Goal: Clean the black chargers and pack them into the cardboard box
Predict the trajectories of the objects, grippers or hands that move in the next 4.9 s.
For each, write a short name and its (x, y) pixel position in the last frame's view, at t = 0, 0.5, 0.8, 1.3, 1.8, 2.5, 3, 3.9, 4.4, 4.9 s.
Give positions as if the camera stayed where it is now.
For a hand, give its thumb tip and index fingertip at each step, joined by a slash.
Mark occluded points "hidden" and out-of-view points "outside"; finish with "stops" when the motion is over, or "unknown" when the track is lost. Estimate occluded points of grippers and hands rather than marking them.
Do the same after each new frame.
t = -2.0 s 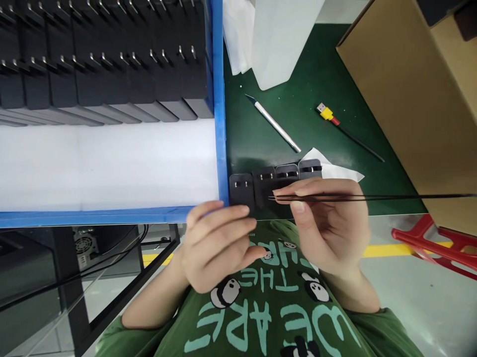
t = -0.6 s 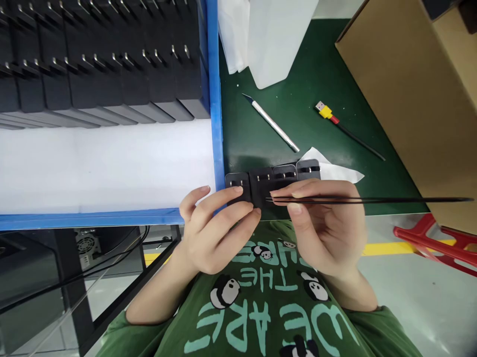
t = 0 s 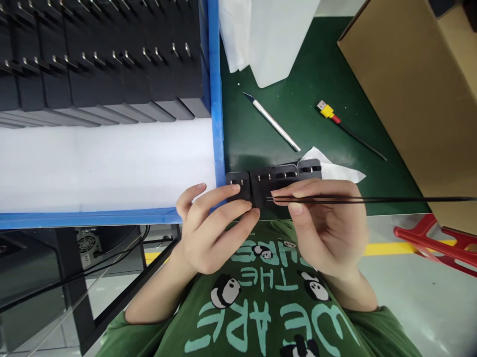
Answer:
black tweezers: (373, 199) (384, 220) (386, 239) (392, 242) (395, 241) (401, 200) (404, 177) (335, 161) stops
pair of black chargers: (250, 190) (251, 188) (252, 188) (252, 188) (252, 188) (252, 188) (252, 188) (242, 186) (217, 210) (197, 237)
pair of black chargers: (298, 174) (298, 174) (298, 174) (298, 174) (298, 174) (298, 174) (298, 174) (315, 178) hidden hidden
left hand: (245, 210)/(251, 223) (248, 204)/(255, 211) (249, 214)/(257, 217) (250, 212)/(260, 216) (264, 218)/(263, 220) (247, 206)/(243, 217) (201, 191)/(209, 161) (272, 209)/(252, 158) unknown
right hand: (291, 207)/(295, 193) (317, 223)/(336, 211) (327, 236)/(344, 230) (335, 239)/(366, 232) (336, 241)/(373, 234) unknown

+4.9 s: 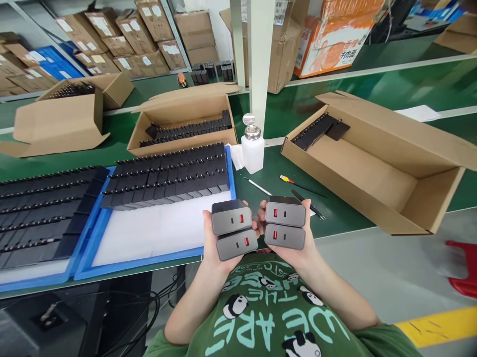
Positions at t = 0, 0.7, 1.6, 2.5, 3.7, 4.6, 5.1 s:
pair of black chargers: (234, 230) (236, 228) (261, 218) (253, 220) (328, 140) (336, 130) (336, 130)
pair of black chargers: (285, 223) (285, 216) (345, 131) (320, 145) stops
pair of black chargers: hidden hidden hidden hidden (209, 186) (213, 183) (253, 208)
group of three black chargers: hidden hidden hidden hidden (182, 191) (190, 187) (204, 192)
left hand: (207, 205)/(246, 207) (205, 209)/(241, 207) (266, 222)/(264, 206) (215, 226)/(204, 203) (178, 207)/(153, 180) (205, 193)/(199, 179) (210, 201)/(206, 178)
right hand: (306, 195)/(265, 206) (289, 223)/(269, 204) (338, 137)/(343, 124) (249, 224)/(257, 203) (317, 131)/(337, 109) (205, 190)/(205, 176) (242, 225)/(243, 197)

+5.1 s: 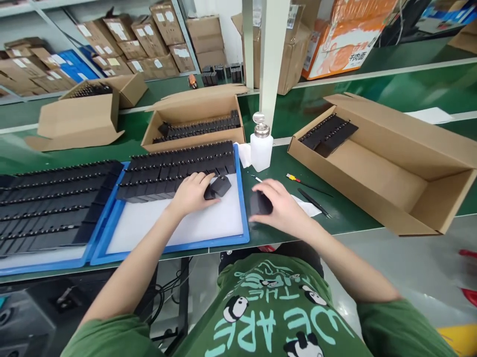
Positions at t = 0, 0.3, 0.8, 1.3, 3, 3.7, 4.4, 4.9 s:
white cleaning cloth: (307, 206) (307, 206) (307, 206) (307, 206) hidden (263, 128) (257, 211) (281, 206)
pair of black chargers: (260, 203) (283, 218) (290, 215) (300, 216) (300, 216) (300, 216) (304, 215) (305, 216)
group of three black chargers: (212, 187) (217, 187) (217, 188) (278, 220) (268, 212) (265, 214) (265, 218) (266, 220)
left hand: (218, 197)/(214, 174) (221, 196)/(219, 180) (228, 197)/(224, 179) (287, 230)/(278, 208) (269, 228)/(260, 196) (242, 237)/(240, 221) (292, 236)/(310, 227) (293, 243)/(310, 230)
right hand: (249, 219)/(251, 193) (275, 231)/(272, 210) (283, 236)/(276, 205) (314, 218)/(310, 196) unknown

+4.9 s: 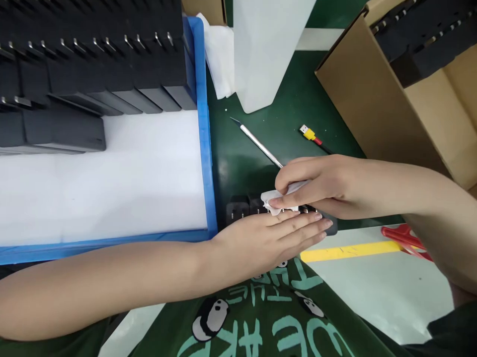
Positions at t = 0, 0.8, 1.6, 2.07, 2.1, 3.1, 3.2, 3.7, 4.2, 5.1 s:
black tweezers: (311, 175) (311, 175) (311, 175) (311, 175) (311, 175) (311, 175) (311, 175) (311, 175) (311, 180) (412, 246)
white cleaning cloth: (282, 198) (322, 188) (343, 190) (350, 198) (353, 198) (330, 216) (331, 225) (350, 242) (363, 182) (363, 182)
pair of black chargers: (320, 219) (318, 215) (318, 212) (324, 209) (324, 209) (318, 210) (317, 209) (316, 210) (341, 212) (335, 214)
group of three black chargers: (250, 211) (256, 206) (260, 206) (274, 204) (274, 204) (271, 209) (272, 208) (271, 208) (294, 209) (283, 215)
left hand: (286, 248)/(319, 234) (275, 250)/(313, 235) (280, 249)/(312, 235) (285, 249)/(316, 235) (285, 248)/(316, 235) (279, 247)/(318, 231) (278, 247)/(317, 231) (280, 249)/(315, 233) (315, 243)/(336, 221) (324, 221)/(327, 197)
right hand: (298, 203)/(293, 223) (343, 194)/(322, 213) (369, 187)/(346, 207) (369, 197)/(353, 215) (372, 198)/(356, 214) (344, 236)/(340, 225) (344, 237)/(341, 225) (363, 239)/(364, 239) (349, 198)/(351, 183) (396, 234)/(453, 238)

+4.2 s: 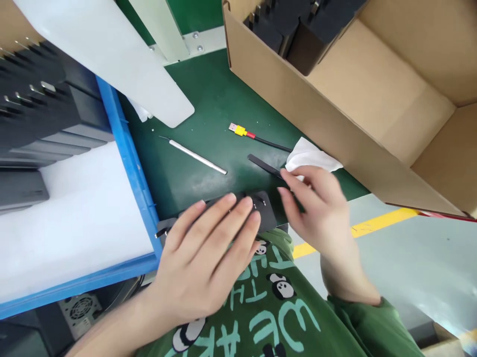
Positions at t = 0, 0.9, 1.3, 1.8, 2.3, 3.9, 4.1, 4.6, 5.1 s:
black tweezers: (274, 172) (366, 221) (367, 220) (367, 219) (365, 217) (372, 200) (295, 210) (298, 204) (302, 210)
left hand: (253, 244)/(258, 218) (264, 218)/(259, 193) (259, 214)/(258, 193) (258, 214)/(258, 192) (259, 215)/(259, 193) (262, 237)/(270, 230) (256, 228)/(266, 213) (257, 227)/(262, 218) (256, 229)/(260, 217)
right hand: (290, 187)/(284, 171) (317, 219)/(344, 216) (309, 220)/(339, 217) (311, 219)/(338, 214) (315, 220)/(340, 215) (336, 209)/(354, 201) (280, 223)/(298, 213) (278, 217)/(296, 210) (276, 223)/(294, 210)

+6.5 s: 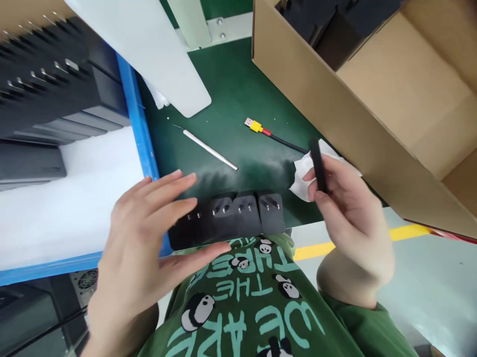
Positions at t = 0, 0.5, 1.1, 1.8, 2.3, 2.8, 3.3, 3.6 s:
black tweezers: (319, 169) (272, 166) stops
white cleaning cloth: (312, 172) (312, 172) (312, 172) (312, 175) (313, 149) hidden hidden (202, 269)
pair of black chargers: (259, 214) (259, 214) (244, 217) (254, 220) (254, 220) (254, 220) (254, 220) (257, 215)
group of three black chargers: (201, 222) (201, 222) (191, 226) (204, 224) (180, 242) (181, 240) (185, 237) (205, 226)
left hand: (223, 243)/(202, 201) (205, 249)/(163, 182) (215, 253)/(199, 195) (220, 243)/(207, 200) (183, 262)/(149, 223) (187, 254)/(153, 216) (192, 253)/(166, 213) (220, 240)/(202, 198)
right hand: (316, 190)/(309, 157) (271, 241)/(269, 191) (231, 238)/(225, 191) (308, 182)/(320, 160) (315, 137)/(327, 147) unknown

